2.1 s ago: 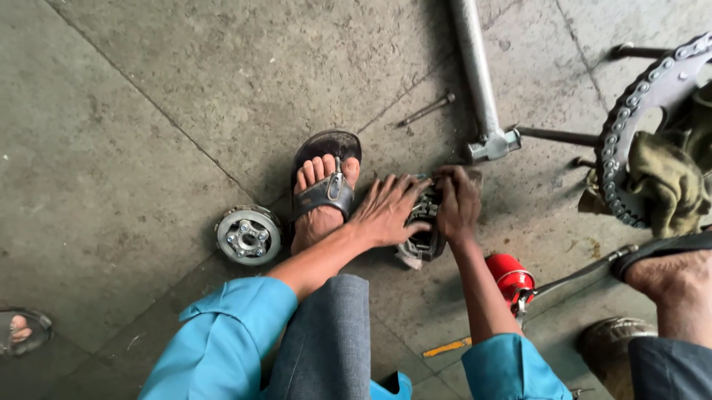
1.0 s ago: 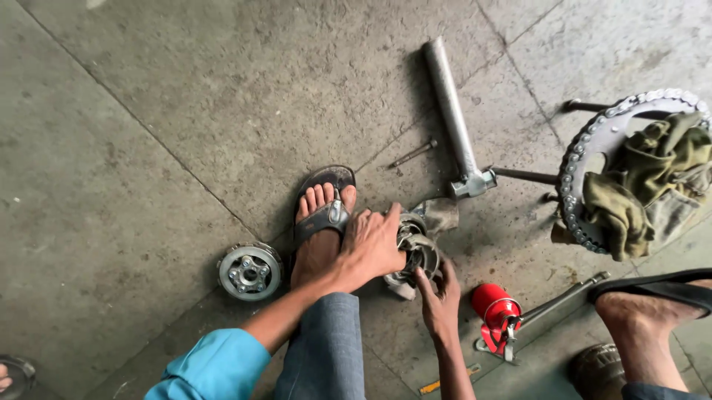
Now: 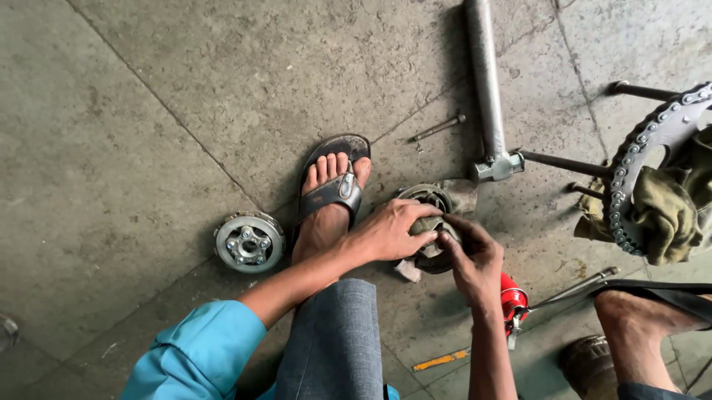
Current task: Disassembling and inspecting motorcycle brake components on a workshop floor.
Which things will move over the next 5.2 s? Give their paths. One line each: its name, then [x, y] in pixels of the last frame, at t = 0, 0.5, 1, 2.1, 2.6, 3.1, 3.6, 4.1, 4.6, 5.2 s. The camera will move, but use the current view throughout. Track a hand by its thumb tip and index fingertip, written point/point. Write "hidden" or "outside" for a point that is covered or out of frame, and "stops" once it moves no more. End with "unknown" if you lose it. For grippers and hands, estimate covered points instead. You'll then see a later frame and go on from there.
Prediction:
round metal brake backing plate: [426, 220] [425, 213] [424, 206] [433, 216] [428, 220] [419, 216] [425, 225] [424, 216] [435, 222] [417, 239]
pair of curved brake shoes with springs: [431, 233] [440, 217] [441, 210] [435, 215] [430, 211] [421, 211] [426, 216] [424, 208] [436, 229] [425, 222]
left hand: [435, 234]/[438, 210] [440, 213]/[425, 215] [437, 211]/[428, 201] [429, 201]/[431, 191] [426, 198]/[430, 174] [416, 198]/[420, 179] [429, 207]/[416, 185] [426, 201]/[415, 176] [430, 202]/[416, 176] [417, 199]/[401, 206]
right hand: [443, 235]/[446, 217] [443, 204]/[448, 193] [444, 199]/[446, 188] [447, 195]/[441, 187] [447, 190]/[444, 186] [436, 195]/[442, 179] [443, 187]/[437, 186] [447, 180]/[450, 175] [476, 200]/[466, 187] [427, 258]/[444, 223]

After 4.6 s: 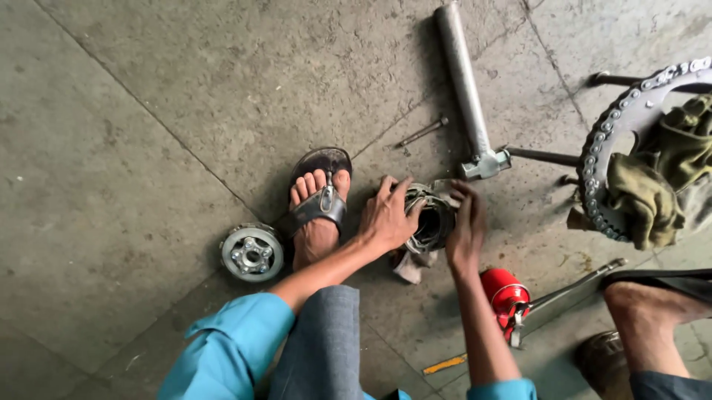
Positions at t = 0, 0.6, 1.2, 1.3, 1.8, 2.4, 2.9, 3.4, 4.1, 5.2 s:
round metal brake backing plate: [427, 218] [410, 234] [418, 234] [419, 231] [413, 228] [417, 238] [416, 229] [430, 221] [431, 209] [445, 218]
pair of curved brake shoes with springs: [428, 224] [418, 219] [422, 220] [422, 217] [416, 212] [419, 222] [418, 212] [431, 192] [427, 185] [444, 193]
left hand: [421, 199]/[407, 175] [411, 197]/[397, 205] [417, 256]/[431, 206] [409, 264]/[433, 202] [395, 260]/[417, 206] [392, 261]/[414, 213] [398, 246]/[410, 212] [442, 187]/[430, 182] [439, 182]/[419, 176] [450, 178]/[437, 180]
right hand: [465, 195]/[456, 183] [418, 252]/[432, 216] [419, 244]/[431, 208] [420, 246]/[432, 208] [416, 243]/[432, 211] [414, 252]/[430, 213] [425, 227]/[432, 207] [441, 205]/[443, 181] [438, 187]/[443, 179] [428, 220]/[461, 210]

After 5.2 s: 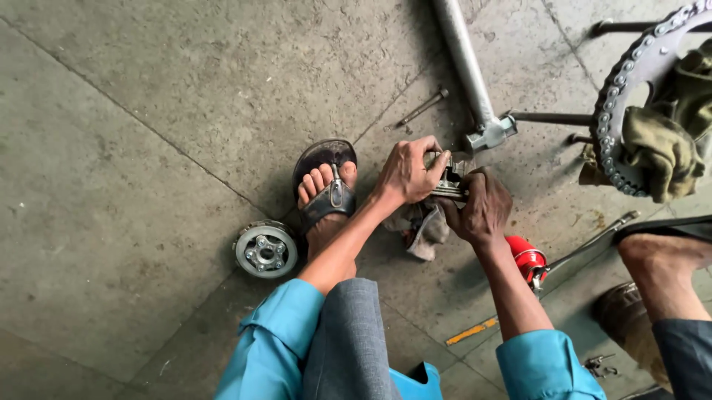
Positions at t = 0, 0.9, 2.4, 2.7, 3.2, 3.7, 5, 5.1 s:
round metal brake backing plate: [448, 192] [441, 190] [431, 196] [429, 194] [428, 193] [422, 197] [417, 196] [418, 206]
pair of curved brake shoes with springs: [444, 167] [441, 166] [438, 212] [438, 206] [436, 205] [431, 208] [427, 205] [428, 217]
left hand: [448, 151]/[435, 154] [438, 151]/[436, 154] [418, 190]/[419, 159] [426, 201]/[401, 163] [429, 210]/[399, 186] [420, 202]/[401, 185] [423, 201]/[394, 192] [423, 202]/[392, 189]
right hand: [432, 197]/[464, 181] [421, 199]/[450, 148] [449, 232]/[438, 214] [468, 202]/[477, 181] [427, 200]/[431, 166] [419, 196]/[428, 169] [430, 149]/[425, 140] [429, 152]/[426, 141]

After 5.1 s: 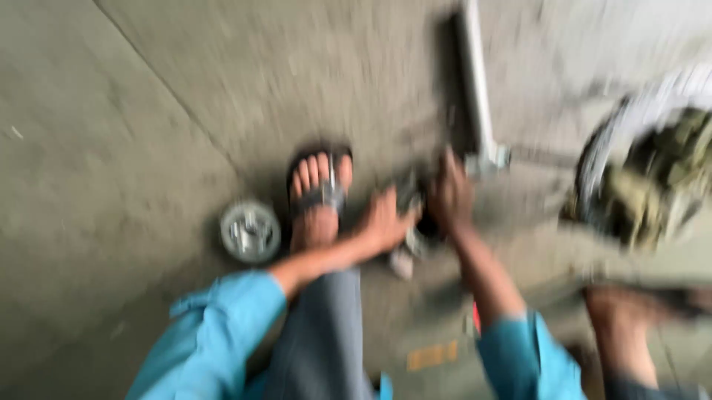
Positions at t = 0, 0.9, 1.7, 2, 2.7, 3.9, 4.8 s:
round metal brake backing plate: [418, 211] [427, 200] [426, 212] [426, 231] [419, 213] [425, 185] [414, 176]
pair of curved brake shoes with springs: [425, 224] [423, 218] [422, 227] [419, 242] [420, 226] [423, 203] [424, 188]
dirty grey-beige rag: [406, 189] [406, 189] [406, 189] [433, 175] [422, 121] stops
left hand: [422, 209]/[394, 189] [413, 220]/[414, 181] [408, 228]/[418, 191] [411, 243]/[428, 209] [387, 241]/[426, 194] [417, 202]/[423, 158] [405, 224]/[426, 200]
right hand: [444, 162]/[444, 151] [429, 226]/[447, 197] [426, 237]/[445, 207] [416, 249]/[434, 228] [421, 239]/[434, 198] [431, 204]/[446, 167] [413, 227]/[426, 198]

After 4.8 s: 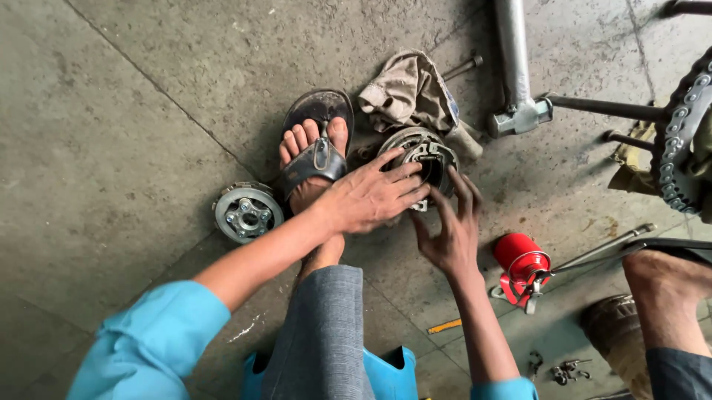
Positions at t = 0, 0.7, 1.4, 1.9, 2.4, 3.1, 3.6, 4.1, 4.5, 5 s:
round metal brake backing plate: [414, 161] [421, 207] [424, 197] [419, 193] [424, 190] [418, 183] [411, 191] [411, 184] [420, 186] [416, 178]
pair of curved brake shoes with springs: [427, 174] [423, 179] [419, 167] [417, 165] [423, 162] [422, 150] [424, 159] [424, 151] [427, 150] [426, 142]
left hand: [406, 219]/[428, 190] [400, 219]/[422, 169] [420, 159]/[410, 154] [431, 147]/[404, 153] [427, 132]/[399, 148] [415, 139]/[408, 140] [422, 136]/[422, 145] [445, 146]/[428, 143] [446, 144]/[428, 132] [436, 138]/[425, 138]
right hand: [418, 220]/[429, 187] [415, 220]/[444, 172] [405, 192]/[440, 155] [396, 200]/[440, 149] [402, 193]/[445, 146] [399, 193]/[443, 159] [429, 173]/[446, 151] [426, 172]/[445, 154] [440, 165]/[441, 145] [431, 164]/[441, 134]

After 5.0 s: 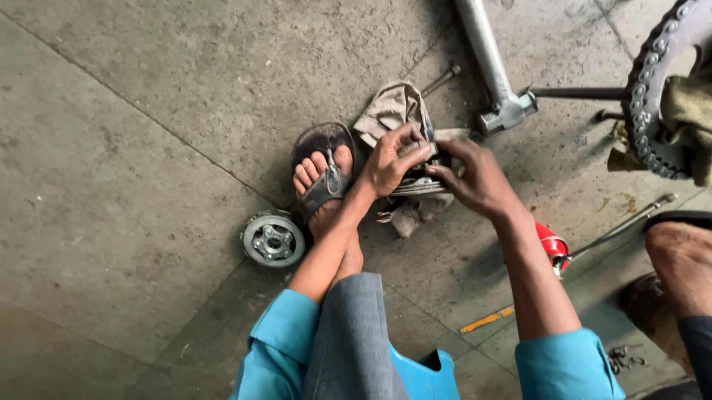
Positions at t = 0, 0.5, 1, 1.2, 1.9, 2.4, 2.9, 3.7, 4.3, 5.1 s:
round metal brake backing plate: [421, 186] [432, 181] [426, 195] [418, 205] [443, 209] [453, 212] [398, 161] [384, 171] [399, 167] [397, 198]
pair of curved brake shoes with springs: [423, 153] [431, 146] [430, 147] [429, 152] [407, 194] [399, 191] [396, 199] [407, 210] [462, 152] [445, 248]
dirty grey-beige rag: [396, 113] [396, 113] [396, 113] [396, 113] [396, 113] [396, 113] [396, 113] [396, 113] [396, 113] [449, 145]
left hand: [431, 148]/[422, 150] [432, 143]/[431, 131] [436, 160]/[432, 130] [424, 168]/[430, 138] [412, 188]/[413, 168] [373, 188]/[387, 155] [383, 207]/[389, 164] [412, 224]/[415, 225] [407, 206]/[386, 152] [420, 198]/[454, 165]
right hand: [431, 172]/[435, 144] [441, 168]/[439, 135] [448, 155]/[447, 134] [446, 163]/[443, 143] [440, 220]/[469, 202] [466, 228]/[473, 205] [436, 204]/[430, 180] [449, 210]/[421, 207] [481, 144]/[480, 124] [462, 249]/[464, 233]

